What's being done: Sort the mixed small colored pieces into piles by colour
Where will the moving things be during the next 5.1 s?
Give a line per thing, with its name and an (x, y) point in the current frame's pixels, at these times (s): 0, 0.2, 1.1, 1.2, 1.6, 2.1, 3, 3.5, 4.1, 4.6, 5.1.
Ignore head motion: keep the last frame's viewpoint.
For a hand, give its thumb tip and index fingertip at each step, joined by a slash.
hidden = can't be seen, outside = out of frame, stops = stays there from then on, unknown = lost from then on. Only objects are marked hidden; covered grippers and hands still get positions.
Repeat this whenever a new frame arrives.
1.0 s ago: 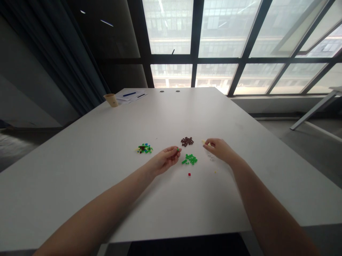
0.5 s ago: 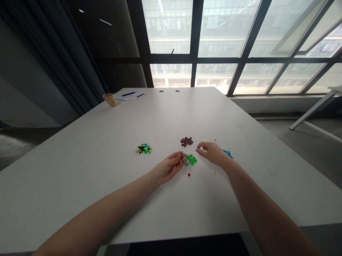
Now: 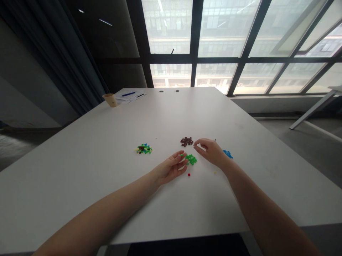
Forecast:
small green piece: (182, 156) (183, 156) (183, 163) (182, 163) hidden hidden hidden hidden hidden hidden hidden
small blue piece: (146, 144) (146, 144) (146, 144) (146, 144) (146, 144) (146, 147) (183, 152) (184, 152) (230, 147) (229, 151) hidden
left hand: (182, 156)/(182, 152) (183, 156)/(184, 152) (159, 139)/(156, 136) (157, 138)/(155, 136) (142, 143)/(144, 144) (146, 146)/(146, 146) (182, 153)/(182, 152) (182, 154)/(182, 152) (179, 153)/(180, 152) (172, 148)/(173, 146) unknown
right hand: (196, 148)/(194, 149) (188, 155)/(184, 154) (187, 160)/(182, 163) (188, 160)/(182, 162) (202, 150)/(195, 151) (201, 150)/(195, 151) (185, 154)/(184, 153) (185, 155)/(184, 153) (231, 148)/(231, 148) (235, 151)/(229, 151) (231, 146)/(227, 148)

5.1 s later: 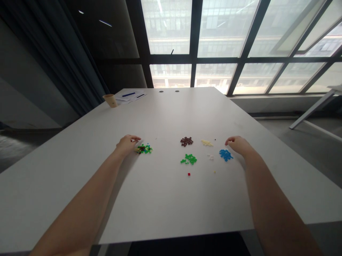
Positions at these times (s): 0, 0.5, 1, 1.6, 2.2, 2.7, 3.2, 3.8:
small blue piece: hidden hidden hidden (182, 153) (183, 154) (213, 143) (220, 151) (219, 152)
right hand: (230, 144)/(226, 146) (226, 143)/(222, 145) (219, 141)/(215, 142) (198, 146)/(192, 147) (186, 154)/(184, 156) (215, 142)/(213, 143) (224, 151)/(220, 151) (225, 151)/(219, 152)

